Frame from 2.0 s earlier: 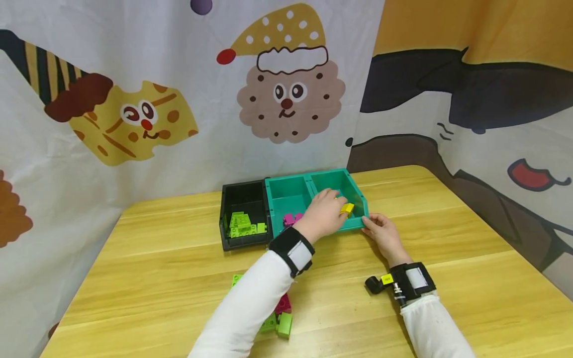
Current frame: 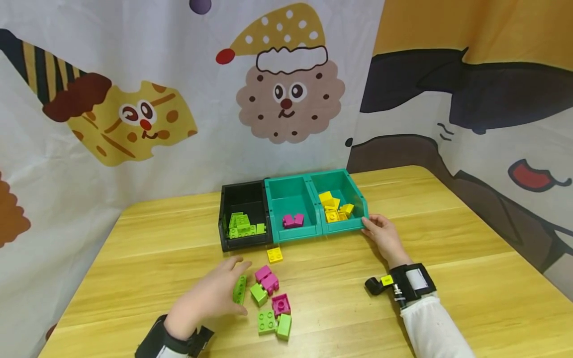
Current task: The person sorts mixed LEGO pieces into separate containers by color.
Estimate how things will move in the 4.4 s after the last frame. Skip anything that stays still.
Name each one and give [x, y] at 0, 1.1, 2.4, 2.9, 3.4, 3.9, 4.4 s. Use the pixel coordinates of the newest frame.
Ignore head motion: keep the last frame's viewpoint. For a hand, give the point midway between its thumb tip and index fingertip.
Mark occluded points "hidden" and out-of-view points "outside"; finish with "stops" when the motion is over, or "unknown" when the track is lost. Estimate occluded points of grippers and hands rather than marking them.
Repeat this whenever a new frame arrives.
long lime green LEGO plate: [239, 288] [241, 297] [238, 290] [237, 282] [240, 257] [245, 224] [251, 214]
left hand: [251, 289] [245, 299] [245, 297] [245, 284] [249, 257] [252, 222] [255, 211]

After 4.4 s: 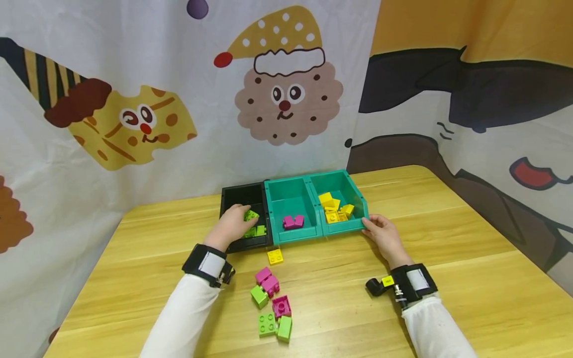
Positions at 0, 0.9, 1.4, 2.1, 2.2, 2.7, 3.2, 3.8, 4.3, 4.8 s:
left hand: [255, 213] [261, 218] [266, 212] [270, 233] [270, 236] [269, 257] [272, 276] [266, 289] [263, 289] [260, 292]

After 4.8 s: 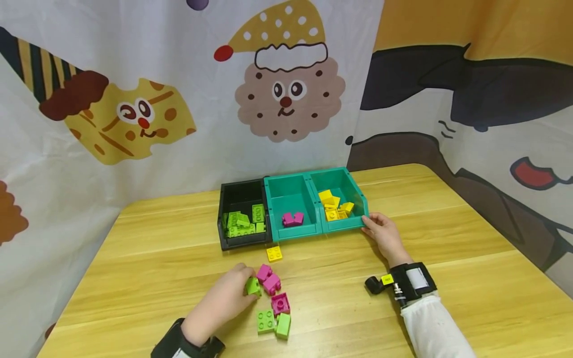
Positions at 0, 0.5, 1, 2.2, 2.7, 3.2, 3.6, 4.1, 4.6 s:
small lime green LEGO brick: [253, 286] [249, 275] [249, 271] [242, 219] [247, 213] [252, 213] stops
left hand: [259, 290] [253, 278] [252, 275] [245, 220] [249, 213] [254, 214] [255, 213] [260, 213] [266, 236]

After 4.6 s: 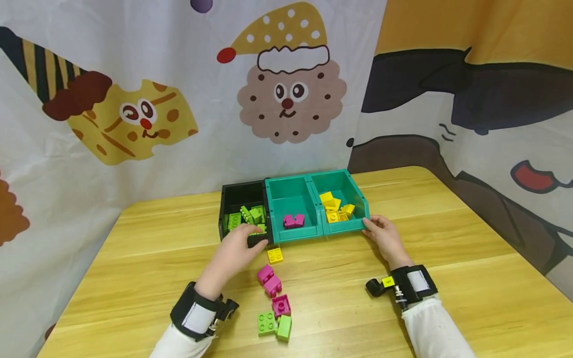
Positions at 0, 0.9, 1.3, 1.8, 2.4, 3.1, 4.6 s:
magenta LEGO brick: [266, 273] [268, 273] [268, 271] [266, 267] [264, 256] [276, 220] [291, 205]
left hand: [267, 237] [280, 280] [278, 283] [276, 275] [274, 258] [284, 219] [294, 210]

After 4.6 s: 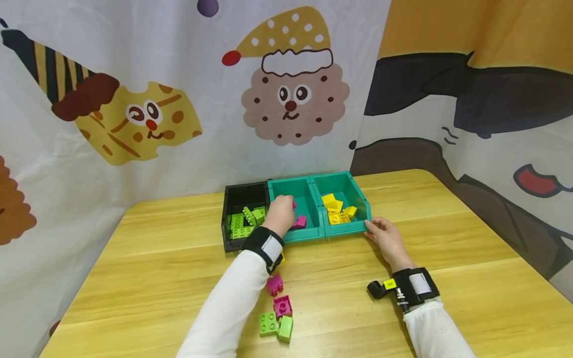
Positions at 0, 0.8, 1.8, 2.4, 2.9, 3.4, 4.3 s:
magenta LEGO brick: [294, 206] hidden hidden [286, 218] stops
left hand: [296, 211] [303, 218] [309, 204] [291, 225] [290, 254] [291, 280] [284, 296]

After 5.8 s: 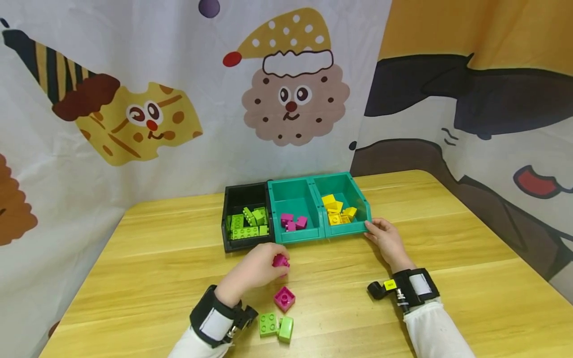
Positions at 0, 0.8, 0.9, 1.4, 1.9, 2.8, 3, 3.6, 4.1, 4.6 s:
magenta LEGO brick: [281, 262] [286, 205] [286, 204] [291, 203] hidden hidden hidden [301, 205] stops
left hand: [291, 266] [296, 206] [295, 204] [297, 205] [293, 213] [304, 211] [306, 209] [311, 201] [314, 217] [313, 270]

